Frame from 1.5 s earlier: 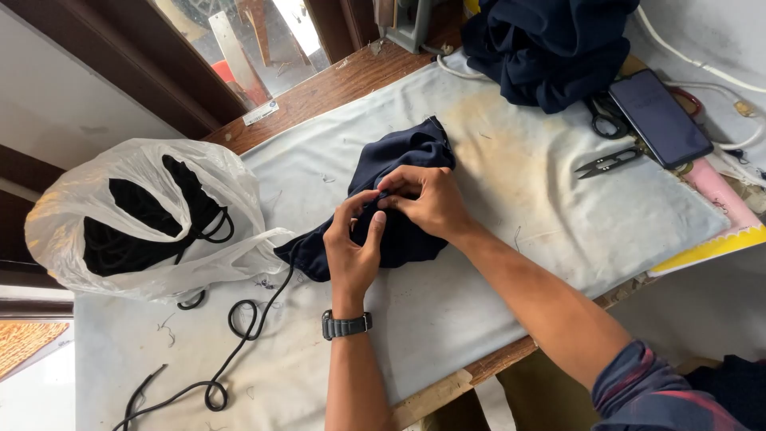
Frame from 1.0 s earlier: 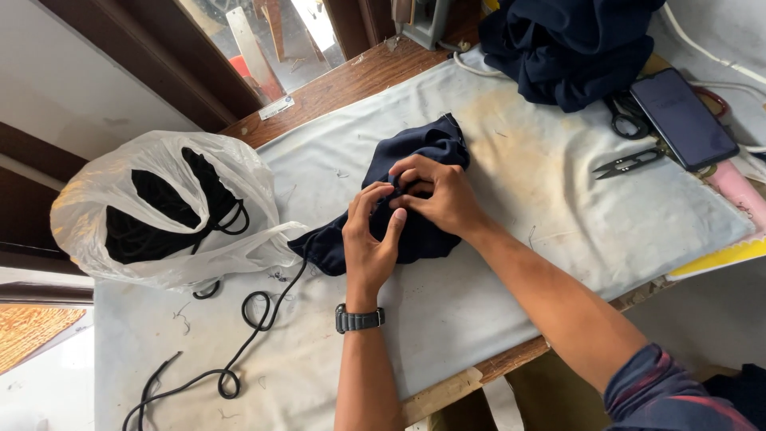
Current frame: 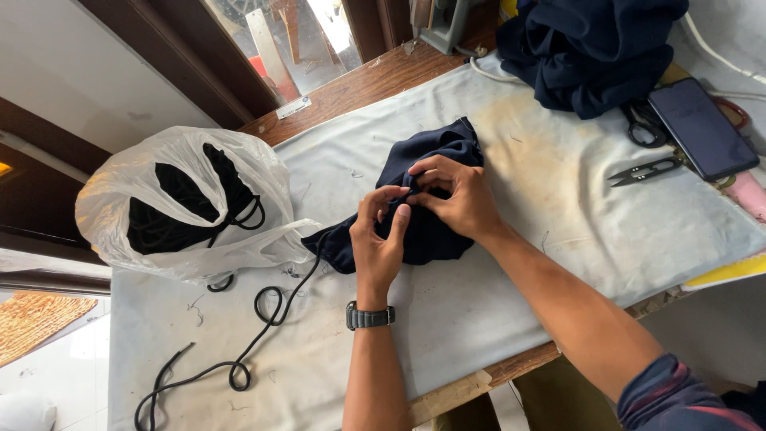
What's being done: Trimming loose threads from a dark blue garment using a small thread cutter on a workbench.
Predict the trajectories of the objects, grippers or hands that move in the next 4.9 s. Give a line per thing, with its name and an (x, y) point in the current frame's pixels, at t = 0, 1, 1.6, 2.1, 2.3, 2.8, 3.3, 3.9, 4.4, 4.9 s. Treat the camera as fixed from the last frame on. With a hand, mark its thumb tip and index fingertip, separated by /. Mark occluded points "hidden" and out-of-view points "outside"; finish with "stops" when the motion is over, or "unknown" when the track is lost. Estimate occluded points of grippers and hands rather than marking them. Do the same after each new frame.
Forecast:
right hand: (407, 199)/(409, 167) (403, 197)/(404, 178) (408, 197)/(410, 189) (405, 202)/(408, 179) (402, 198)/(404, 183) (411, 194)/(415, 186) (405, 198)/(411, 184) (407, 193)/(411, 187) (401, 205)/(401, 186) (399, 203)/(399, 190)

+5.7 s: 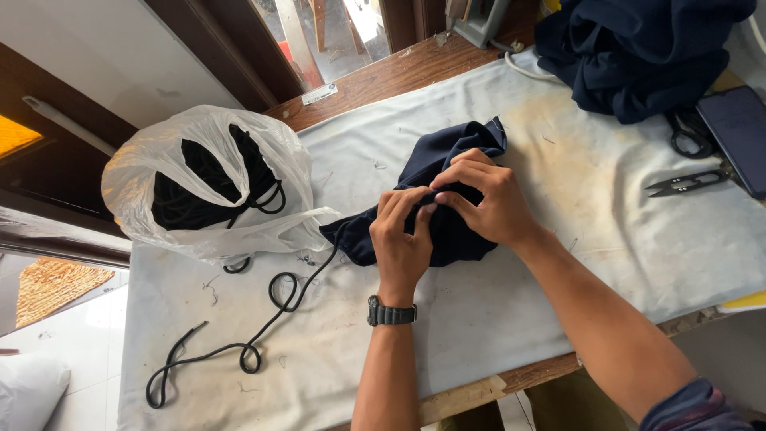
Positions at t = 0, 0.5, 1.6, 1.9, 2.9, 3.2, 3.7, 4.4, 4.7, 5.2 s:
dark navy garment piece: (434, 194) (435, 196) (448, 193) (445, 193) (457, 195) (413, 204) (416, 202) (427, 204) (428, 209) (427, 216)
left hand: (431, 201)/(433, 193) (437, 204)/(443, 185) (431, 206)/(420, 208) (431, 205)/(429, 200) (392, 196)/(366, 209) (475, 215)/(461, 180) (442, 200)/(432, 198) (381, 192)/(384, 182) (383, 195)/(395, 193) (345, 198)/(354, 190)
right hand: (430, 193)/(429, 188) (445, 191)/(446, 202) (532, 126)/(534, 147) (510, 137)/(516, 155) (559, 103)/(564, 122) (478, 158)/(490, 170) (450, 188)/(446, 180) (459, 194)/(458, 180) (458, 202)/(450, 181) (495, 142)/(496, 138)

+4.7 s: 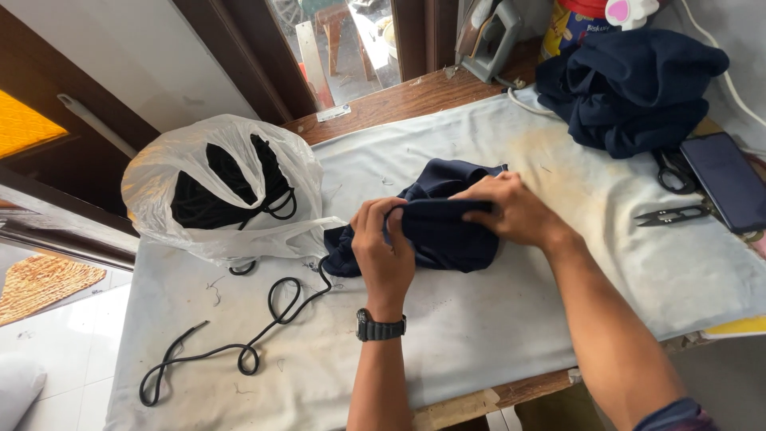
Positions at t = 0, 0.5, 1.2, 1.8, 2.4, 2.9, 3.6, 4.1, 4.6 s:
dark navy garment piece: (433, 223) (432, 229) (417, 227) (421, 226) (426, 228) stops
left hand: (393, 206)/(404, 205) (357, 207)/(366, 200) (449, 215)/(448, 207) (438, 214)/(442, 205) (429, 214)/(427, 190) (431, 210)/(430, 204) (439, 217)/(444, 197) (444, 214)/(444, 213) (433, 210)/(438, 213)
right hand: (460, 219)/(454, 200) (497, 165)/(498, 162) (463, 198)/(449, 179) (446, 219)/(442, 198) (450, 216)/(452, 196) (432, 234)/(433, 222) (449, 209)/(452, 192) (449, 211)/(447, 205) (443, 222)/(442, 202)

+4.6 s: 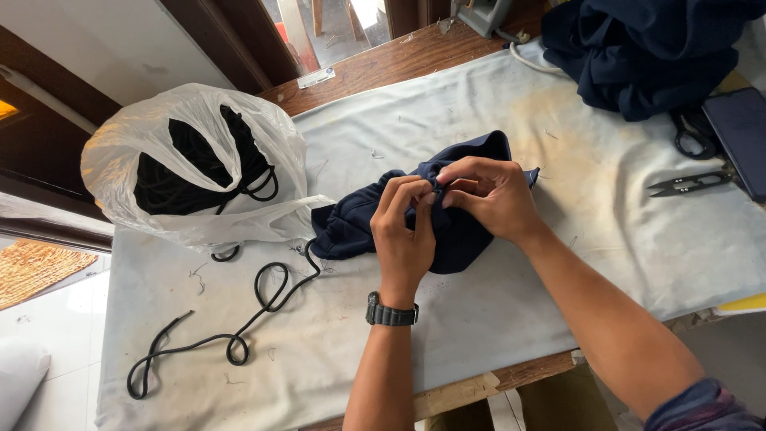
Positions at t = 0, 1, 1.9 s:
left hand: (428, 187)/(434, 190) (435, 191)/(439, 180) (427, 191)/(428, 175)

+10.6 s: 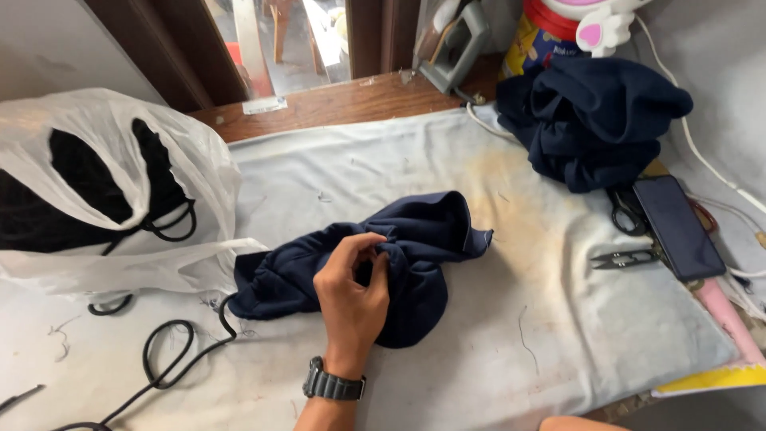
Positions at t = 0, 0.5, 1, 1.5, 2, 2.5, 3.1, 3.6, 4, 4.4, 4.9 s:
dark navy garment piece: (373, 263) (375, 261) (373, 272) (366, 282) (371, 278) (375, 275) (373, 278) (379, 275) (371, 277) (375, 274) (394, 272)
left hand: (381, 255)/(384, 243) (379, 251)/(382, 238) (381, 262)/(384, 254) (373, 269)/(387, 251) (377, 269)/(382, 253) (395, 264)/(390, 253) (386, 263)/(386, 262) (387, 255)/(386, 257) (394, 265)/(386, 266) (400, 272)/(394, 270) (402, 272)/(386, 268)
right hand: (411, 106)/(410, 113) (268, 149)/(260, 166) unknown

